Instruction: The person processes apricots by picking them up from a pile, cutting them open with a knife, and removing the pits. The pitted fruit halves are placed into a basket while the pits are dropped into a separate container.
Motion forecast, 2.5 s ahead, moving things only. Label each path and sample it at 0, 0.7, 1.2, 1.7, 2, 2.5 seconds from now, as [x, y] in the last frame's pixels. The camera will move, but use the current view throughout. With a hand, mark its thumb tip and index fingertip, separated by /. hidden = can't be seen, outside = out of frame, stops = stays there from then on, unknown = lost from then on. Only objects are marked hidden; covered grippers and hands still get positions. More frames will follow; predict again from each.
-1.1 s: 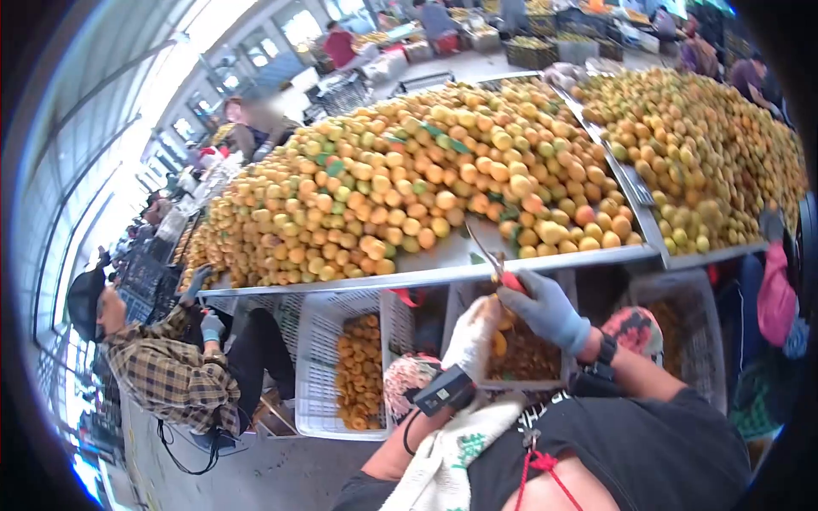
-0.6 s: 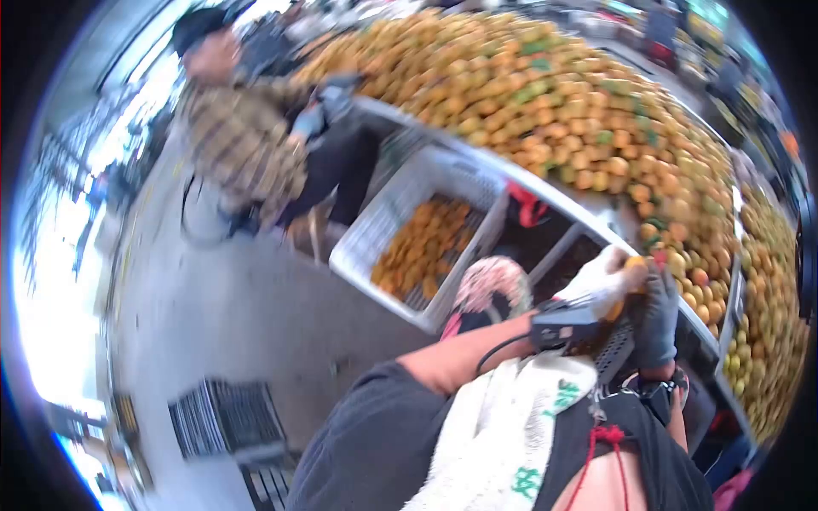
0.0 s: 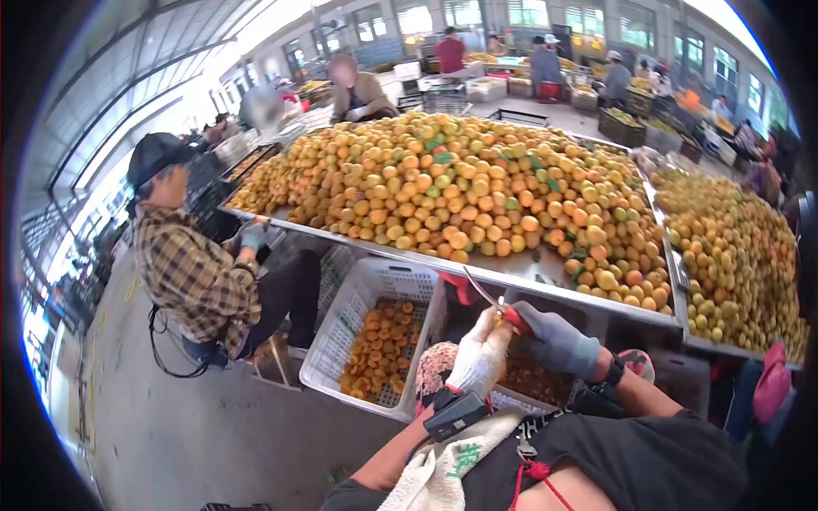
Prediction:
red-handled pitting knife: [505, 310] [570, 306] [566, 298] [633, 271] [619, 298] [618, 305]
cut apricot: [505, 327] [556, 324] [553, 321] [558, 316] [556, 313] [562, 319]
left hand: [506, 324]/[509, 310] [550, 311]/[555, 322] [545, 303]/[557, 315] [566, 325]/[560, 293] [569, 320]/[562, 292] [573, 322]/[573, 303]
right hand: [513, 342]/[512, 319] [564, 322]/[560, 306] [562, 320]/[560, 305] [619, 278]/[609, 282] [599, 291]/[590, 304] [604, 289]/[599, 309]

